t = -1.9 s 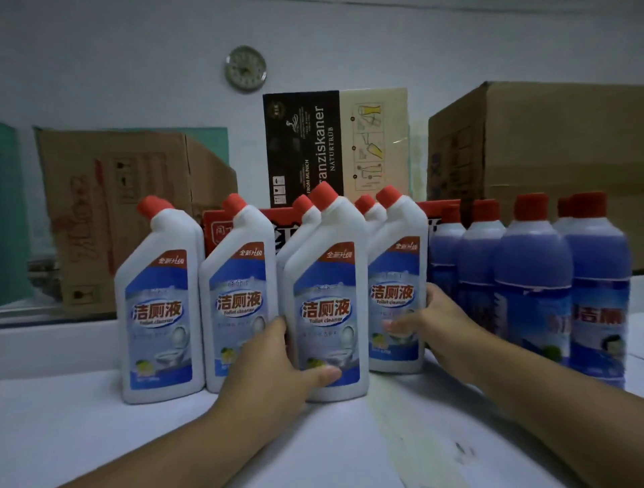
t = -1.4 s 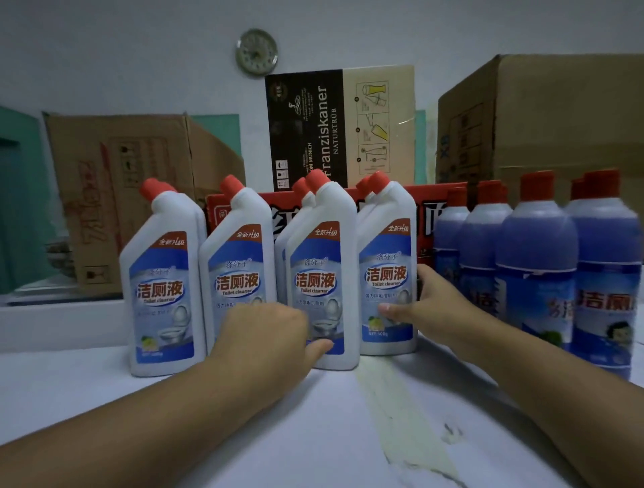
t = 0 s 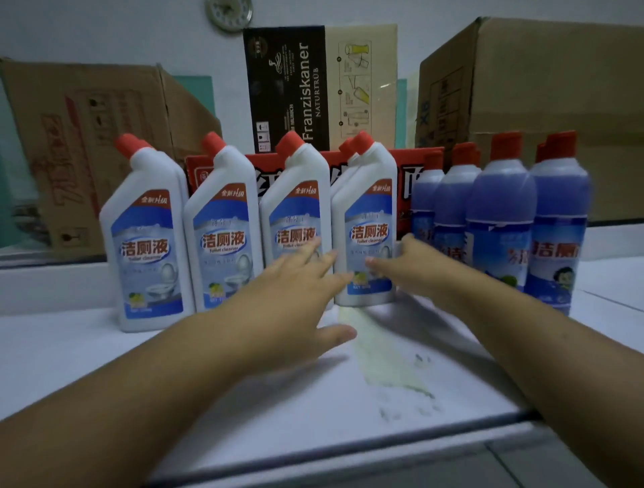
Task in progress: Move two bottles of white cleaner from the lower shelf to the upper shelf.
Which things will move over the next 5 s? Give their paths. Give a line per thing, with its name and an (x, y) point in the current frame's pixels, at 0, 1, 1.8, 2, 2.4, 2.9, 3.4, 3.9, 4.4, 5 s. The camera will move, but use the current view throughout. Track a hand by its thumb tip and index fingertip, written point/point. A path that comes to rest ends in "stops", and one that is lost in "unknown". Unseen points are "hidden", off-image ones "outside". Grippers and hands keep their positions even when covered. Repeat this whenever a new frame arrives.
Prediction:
left hand: (365, 316)/(366, 248) outside outside outside outside outside outside outside outside unknown

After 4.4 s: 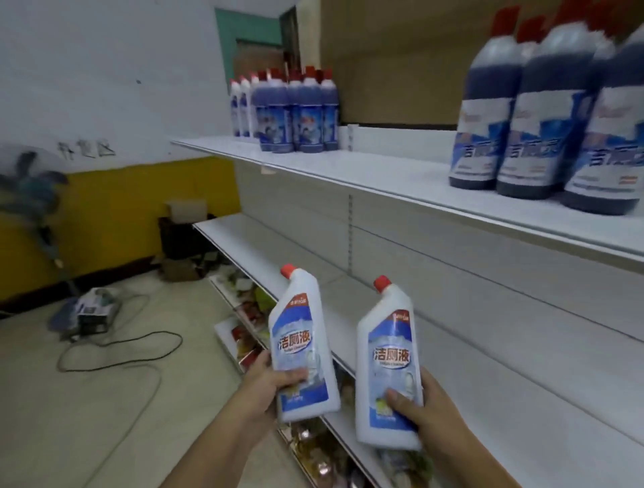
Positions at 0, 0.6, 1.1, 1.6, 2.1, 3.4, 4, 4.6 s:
white angled-neck cleaner bottle: (301, 347) (178, 278) (133, 227) (175, 160) (204, 112) (264, 131) (260, 128) (256, 126)
white angled-neck cleaner bottle: (388, 367) (218, 273) (173, 217) (169, 170) (215, 93) (235, 115) stops
left hand: (316, 383)/(304, 353) (162, 289)/(165, 276) (133, 229)/(128, 219) unknown
right hand: (379, 399)/(386, 372) (193, 289)/(213, 272) (159, 226)/(171, 215) (147, 176)/(164, 165) (199, 106)/(212, 92) (222, 125)/(232, 116) (220, 120)/(235, 126) (264, 127)/(281, 108)

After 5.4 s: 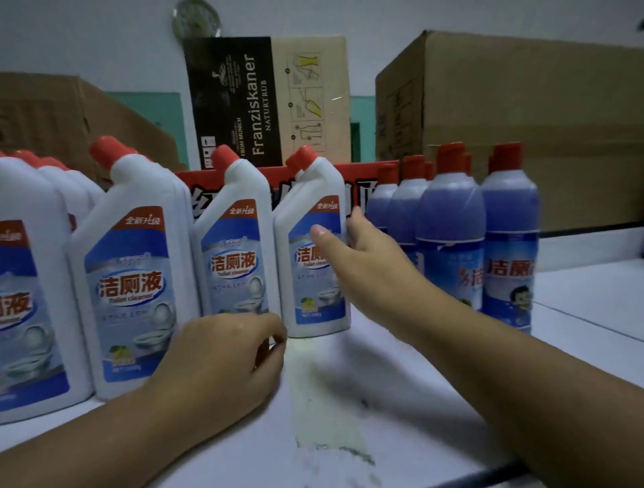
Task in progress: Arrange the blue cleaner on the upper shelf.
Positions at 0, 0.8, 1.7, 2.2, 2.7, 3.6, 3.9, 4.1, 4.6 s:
blue cleaner bottle with cartoon label: (451, 236) (438, 262) (414, 261) (403, 261) (403, 261) hidden hidden hidden hidden
blue cleaner bottle with cartoon label: (509, 241) (526, 250) (484, 259) (487, 250) (487, 250) hidden hidden hidden hidden
left hand: (289, 343)/(287, 349) (518, 302)/(428, 221) unknown
right hand: (311, 228)/(328, 204) (533, 256)/(496, 233) (509, 211)/(478, 235) (536, 186)/(491, 215) outside unknown

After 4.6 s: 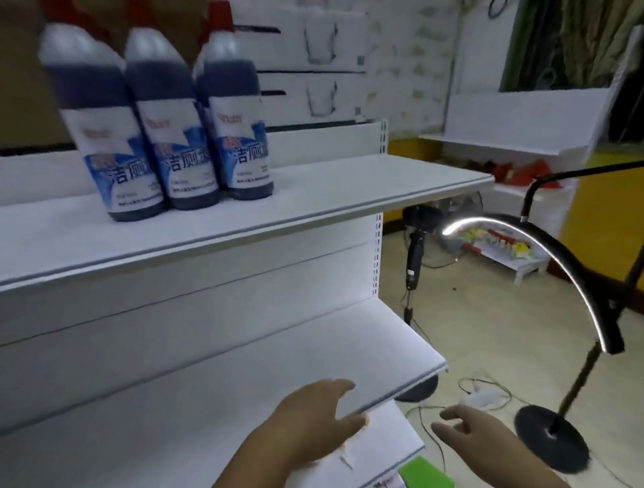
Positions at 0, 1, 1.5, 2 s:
cluster of dark blue cleaner bottles with white labels: (166, 121) (183, 132) (187, 138) (188, 139)
left hand: (368, 409)/(356, 371) (173, 153)/(117, 108) (101, 106)/(146, 128) (112, 128)/(145, 142)
right hand: (426, 414)/(429, 407) (204, 126)/(226, 108) (248, 82)/(214, 117) (250, 102)/(223, 123)

